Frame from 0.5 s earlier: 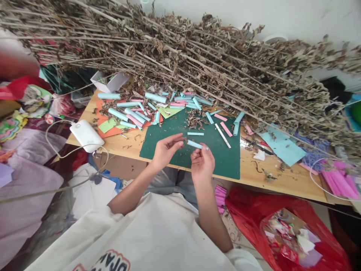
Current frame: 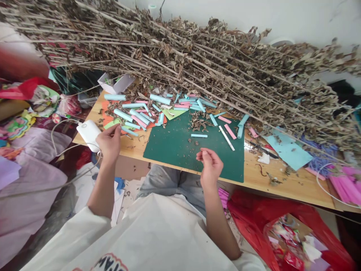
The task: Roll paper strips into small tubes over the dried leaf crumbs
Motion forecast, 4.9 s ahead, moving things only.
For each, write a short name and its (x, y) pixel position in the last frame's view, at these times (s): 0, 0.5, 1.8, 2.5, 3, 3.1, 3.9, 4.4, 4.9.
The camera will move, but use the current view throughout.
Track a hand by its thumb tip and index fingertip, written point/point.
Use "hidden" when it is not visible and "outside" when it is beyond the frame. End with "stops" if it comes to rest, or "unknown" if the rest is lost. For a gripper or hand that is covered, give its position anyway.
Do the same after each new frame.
dried leaf sprig: hidden (198, 126) (203, 127) (196, 138) stops
left hand: (120, 127)/(120, 126) (137, 138)/(133, 129) (201, 136)/(202, 124) (196, 138)/(196, 136) (199, 140)/(198, 137) (199, 139)/(197, 137) (199, 140)/(197, 139) (195, 137)/(193, 134) (198, 141)/(196, 138)
right hand: (203, 151)/(201, 150) (197, 130)/(196, 123) (205, 129)/(208, 127) (198, 140)/(199, 135) (199, 142)/(198, 137) (198, 142)/(197, 137) (201, 140)/(198, 140) (204, 139)/(201, 137) (200, 141)/(195, 139)

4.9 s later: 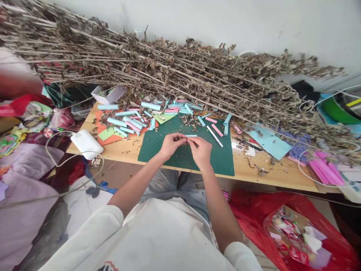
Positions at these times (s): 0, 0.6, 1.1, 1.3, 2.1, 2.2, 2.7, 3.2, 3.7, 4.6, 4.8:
right hand: (189, 140)/(186, 139) (191, 140)/(189, 137) (190, 141)/(186, 141) (192, 138)/(189, 139) (190, 141)/(186, 140) (190, 140)/(187, 140) (191, 141)/(188, 137) stops

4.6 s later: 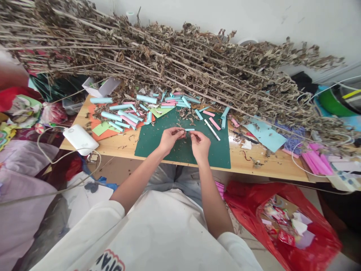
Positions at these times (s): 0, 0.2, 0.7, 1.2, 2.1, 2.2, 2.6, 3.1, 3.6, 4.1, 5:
left hand: (186, 132)/(185, 131) (186, 132)/(186, 132) (183, 135)/(186, 136) (180, 136)/(182, 136) (183, 132)/(185, 131) (185, 133)/(185, 132) (182, 133)/(182, 134) (177, 130)/(177, 130) (185, 130)/(186, 132) (188, 133)/(186, 137) (181, 131)/(185, 128)
right hand: (193, 134)/(190, 133) (191, 134)/(188, 131) (191, 133)/(186, 132) (190, 137)/(187, 136) (191, 138)/(188, 137) (190, 138)/(187, 138) (193, 138)/(190, 138) (200, 138)/(196, 138) (191, 136)/(189, 136) (189, 138)/(187, 139) (202, 150)/(201, 147)

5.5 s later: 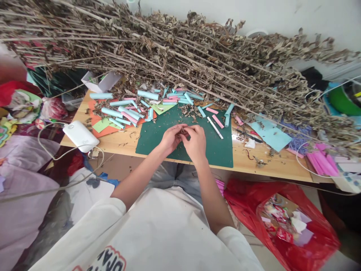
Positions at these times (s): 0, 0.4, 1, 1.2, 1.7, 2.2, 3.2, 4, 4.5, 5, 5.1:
left hand: (182, 127)/(186, 126) (181, 127)/(186, 125) (188, 129)/(190, 127) (188, 128)/(188, 126) (189, 131)/(188, 128) (188, 131)/(187, 128) (188, 127)/(187, 127) (186, 130)/(188, 132) (186, 131)/(188, 129) (188, 130)/(187, 132) (189, 130)/(187, 132)
right hand: (183, 134)/(182, 129) (181, 137)/(179, 129) (187, 131)/(187, 128) (187, 131)/(186, 130) (189, 130)/(188, 130) (189, 131)/(186, 130) (193, 129)/(194, 129) (190, 131)/(190, 130) (190, 132)/(188, 129) (193, 131)/(193, 130) (191, 132)/(191, 130)

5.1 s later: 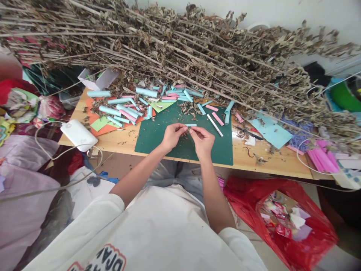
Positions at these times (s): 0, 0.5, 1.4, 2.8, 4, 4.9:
dried leaf sprig: hidden hidden hidden (192, 110) (192, 111) (192, 126)
left hand: (189, 127)/(187, 130) (186, 128)/(186, 132) (184, 130)/(186, 132) (182, 114)/(185, 111) (188, 109)/(189, 107) (192, 123)/(189, 119)
right hand: (191, 130)/(191, 128) (196, 128)/(196, 127) (192, 131)/(189, 130) (194, 111)/(195, 104) (195, 114)/(195, 113) (192, 130)/(191, 122)

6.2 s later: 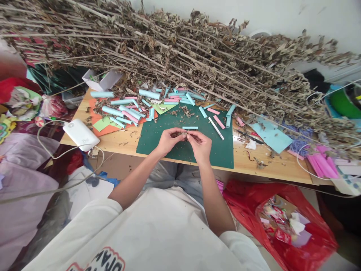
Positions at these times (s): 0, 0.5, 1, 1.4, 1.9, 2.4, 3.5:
right hand: (188, 135)/(188, 132) (188, 135)/(188, 134) (188, 139)/(187, 136) (193, 134)/(192, 133) (187, 137)/(184, 135) (196, 135)/(193, 131) (198, 133)/(196, 131)

